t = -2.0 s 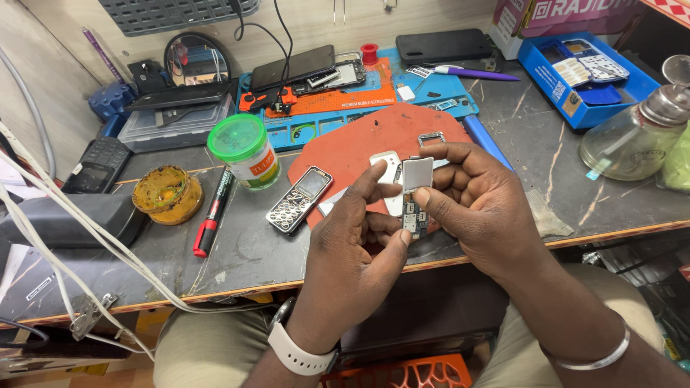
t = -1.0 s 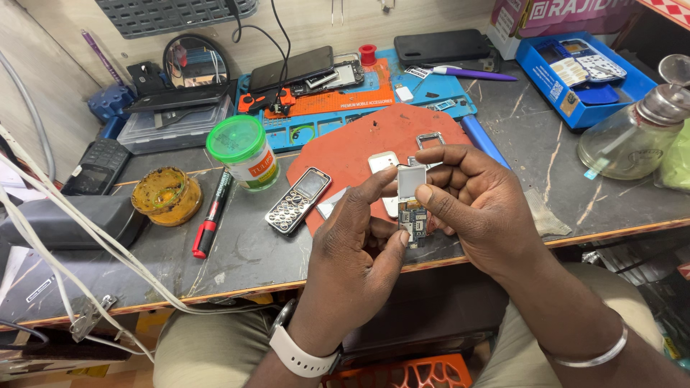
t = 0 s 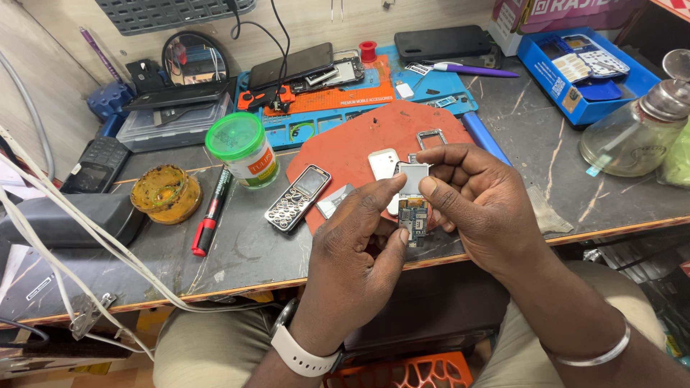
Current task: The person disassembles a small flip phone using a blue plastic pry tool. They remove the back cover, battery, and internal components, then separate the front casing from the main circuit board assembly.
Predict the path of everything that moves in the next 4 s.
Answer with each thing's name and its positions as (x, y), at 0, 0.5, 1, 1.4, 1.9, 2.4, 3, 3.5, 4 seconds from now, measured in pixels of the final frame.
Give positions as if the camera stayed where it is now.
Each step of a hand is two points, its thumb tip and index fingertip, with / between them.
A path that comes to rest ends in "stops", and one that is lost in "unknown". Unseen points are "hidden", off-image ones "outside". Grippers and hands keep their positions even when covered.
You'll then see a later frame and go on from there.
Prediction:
phone circuit board with attached screen: (413, 205) (414, 207) (391, 189) (391, 188) (381, 183) (377, 182) (367, 176) (370, 180) (377, 182)
left hand: (403, 236)/(403, 173) (406, 237)/(417, 188) (389, 221)/(382, 172) (389, 221)/(382, 171) (383, 217)/(371, 167) (381, 213)/(366, 165) (375, 209)/(352, 163) (375, 212)/(356, 166) (379, 215)/(366, 165)
right hand: (428, 186)/(421, 161) (428, 187)/(425, 156) (415, 201)/(413, 162) (420, 200)/(415, 161) (421, 198)/(418, 160) (413, 213)/(412, 166) (415, 214)/(417, 176) (408, 219)/(407, 185) (416, 215)/(408, 176)

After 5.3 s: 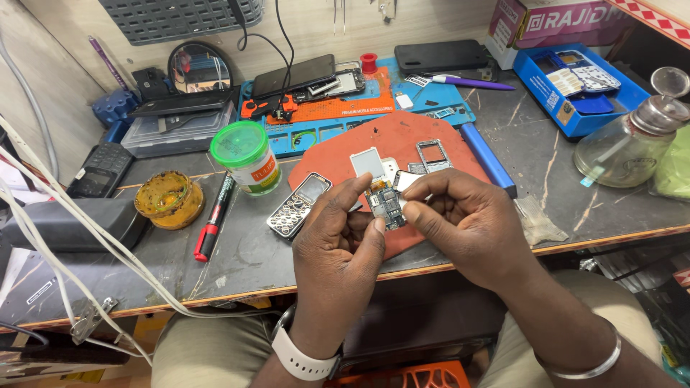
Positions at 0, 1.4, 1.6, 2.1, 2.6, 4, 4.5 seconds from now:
phone circuit board with attached screen: (381, 192) (394, 203) (398, 206) (389, 198) (381, 195) (369, 191) (370, 192)
left hand: (381, 224)/(370, 176) (389, 233)/(388, 185) (391, 235)/(393, 187) (384, 232)/(374, 174) (378, 230)/(372, 179) (373, 219)/(358, 172) (373, 221)/(360, 173)
right hand: (413, 212)/(411, 199) (418, 215)/(410, 206) (422, 209)/(413, 205) (414, 218)/(403, 185) (418, 205)/(412, 175) (394, 231)/(397, 195) (402, 220)/(405, 190)

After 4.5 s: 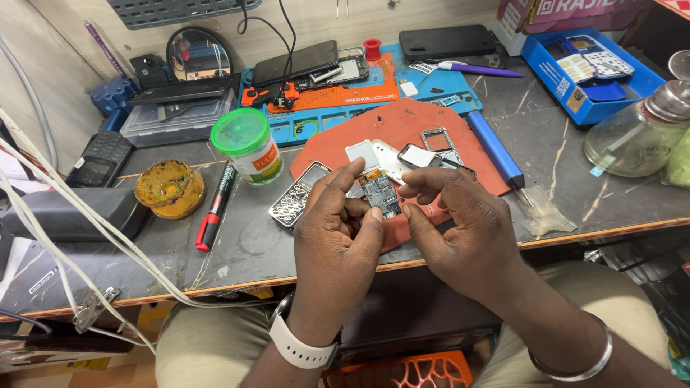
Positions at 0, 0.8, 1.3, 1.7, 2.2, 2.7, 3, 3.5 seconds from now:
right hand: (407, 210)/(410, 179) (411, 209)/(415, 178) (415, 207)/(419, 168) stops

